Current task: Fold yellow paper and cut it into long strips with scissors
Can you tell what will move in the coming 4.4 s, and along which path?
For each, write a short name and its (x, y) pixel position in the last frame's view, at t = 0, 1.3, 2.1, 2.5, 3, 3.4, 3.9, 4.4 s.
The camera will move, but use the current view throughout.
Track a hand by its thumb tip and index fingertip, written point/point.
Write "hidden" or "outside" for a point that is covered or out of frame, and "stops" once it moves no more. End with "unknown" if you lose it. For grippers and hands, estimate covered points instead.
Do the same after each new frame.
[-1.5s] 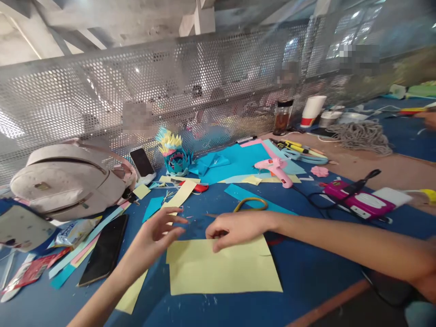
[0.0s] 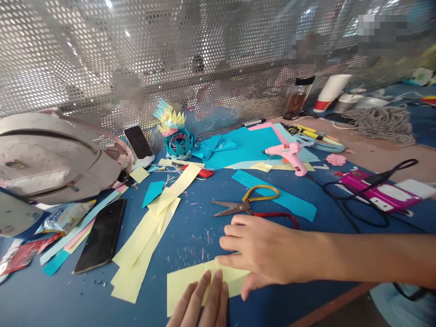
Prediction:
yellow paper sheet: (208, 283) (228, 277) (237, 270) (216, 229) (209, 225) (217, 236) (217, 240) (218, 241)
right hand: (235, 296)/(224, 261) (283, 285)/(260, 251) (230, 249)/(231, 245) (220, 225)/(218, 219) (213, 226)/(206, 219) (214, 216)/(216, 220) (215, 217)/(209, 214) (214, 220)/(213, 217)

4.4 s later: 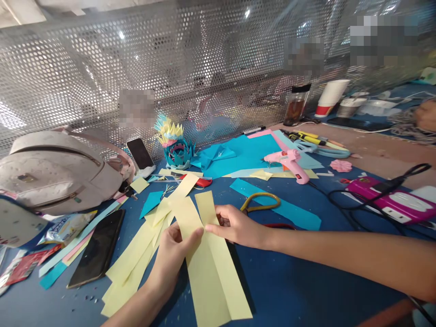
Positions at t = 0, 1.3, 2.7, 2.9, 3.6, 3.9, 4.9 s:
left hand: (206, 225)/(204, 221) (213, 230)/(209, 231) (211, 230)/(206, 225) (213, 230)/(208, 228) (207, 228)/(203, 224) stops
right hand: (204, 231)/(204, 228) (210, 235)/(213, 235) unknown

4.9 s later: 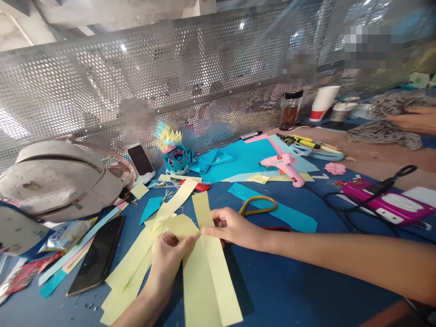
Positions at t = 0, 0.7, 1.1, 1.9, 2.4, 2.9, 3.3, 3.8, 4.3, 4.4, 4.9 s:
yellow paper sheet: (206, 260) (205, 256) (202, 244) (200, 239) (199, 237) (193, 232) (185, 226) (183, 228) (185, 224) (185, 223) (184, 230)
left hand: (200, 231)/(200, 229) (199, 233)/(198, 229) (198, 232)/(197, 229) (198, 230)/(197, 228) (198, 232)/(197, 228) (190, 225)/(192, 217) (170, 210)/(169, 187) (168, 211)/(167, 186) (175, 222)/(179, 199) (179, 226)/(181, 206) (184, 230)/(188, 223)
right hand: (200, 236)/(199, 233) (198, 231)/(199, 230) (198, 232)/(202, 228) (199, 228)/(204, 227) (199, 226)/(209, 227) (198, 234)/(202, 231) (197, 238)/(190, 225) (198, 240)/(189, 226) (199, 239)/(190, 227) (198, 240)/(190, 227) (205, 234)/(204, 228)

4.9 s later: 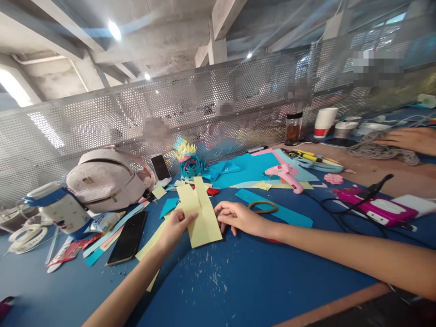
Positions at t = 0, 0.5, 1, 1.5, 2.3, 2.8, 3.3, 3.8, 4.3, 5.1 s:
yellow paper sheet: (200, 215) (201, 205) (198, 209) (201, 207) (209, 211) (212, 214) (211, 213) (211, 214) (210, 215) (211, 218)
red and yellow handled scissors: (260, 211) (260, 211) (268, 215) (275, 246) (253, 245) (250, 245) (246, 244) (245, 243) (244, 246) (245, 250)
left hand: (201, 212)/(203, 212) (205, 214)/(198, 214) (199, 215)/(196, 215) (200, 206)/(198, 209) (207, 208)/(205, 213) (209, 211)/(207, 219) (207, 210)/(207, 215) (207, 209)/(207, 215) (199, 203)/(202, 213) (210, 207)/(207, 216)
right hand: (216, 216)/(215, 216) (271, 217)/(264, 213) (272, 216)/(284, 221) (272, 247)/(299, 274) (247, 254)/(270, 272) (245, 251)/(265, 276) (242, 250)/(266, 279) (242, 250)/(268, 281) (239, 254)/(263, 280) (241, 266)/(261, 288)

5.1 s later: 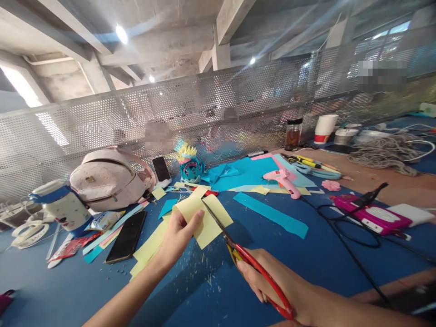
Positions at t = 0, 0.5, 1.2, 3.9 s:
yellow paper sheet: (206, 220) (208, 221) (212, 227) hidden
left hand: (206, 209)/(204, 217) (207, 209)/(202, 223) (214, 215)/(210, 221) unknown
right hand: (233, 266)/(253, 289) (232, 268)/(249, 283) (238, 257)/(246, 286) (239, 255)/(251, 276)

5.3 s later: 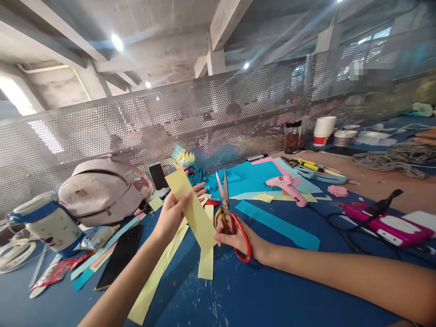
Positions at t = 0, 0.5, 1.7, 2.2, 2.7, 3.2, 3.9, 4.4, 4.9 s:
yellow paper sheet: (193, 209) (186, 209) (202, 222) (202, 224) (201, 221) (189, 210) (191, 216) (192, 216) (178, 207)
red and yellow handled scissors: (229, 221) (223, 225) (225, 233) (225, 232) (225, 230) (230, 219) (228, 222) stops
left hand: (195, 190)/(194, 178) (182, 189)/(183, 199) (194, 190)/(189, 204) (195, 190)/(184, 208) (194, 189)/(187, 204) (184, 185)/(184, 200) (175, 179)/(183, 175) (183, 185)/(198, 191) (172, 181)/(180, 184)
right hand: (210, 239)/(222, 230) (218, 224)/(218, 235) (219, 234)/(216, 244) unknown

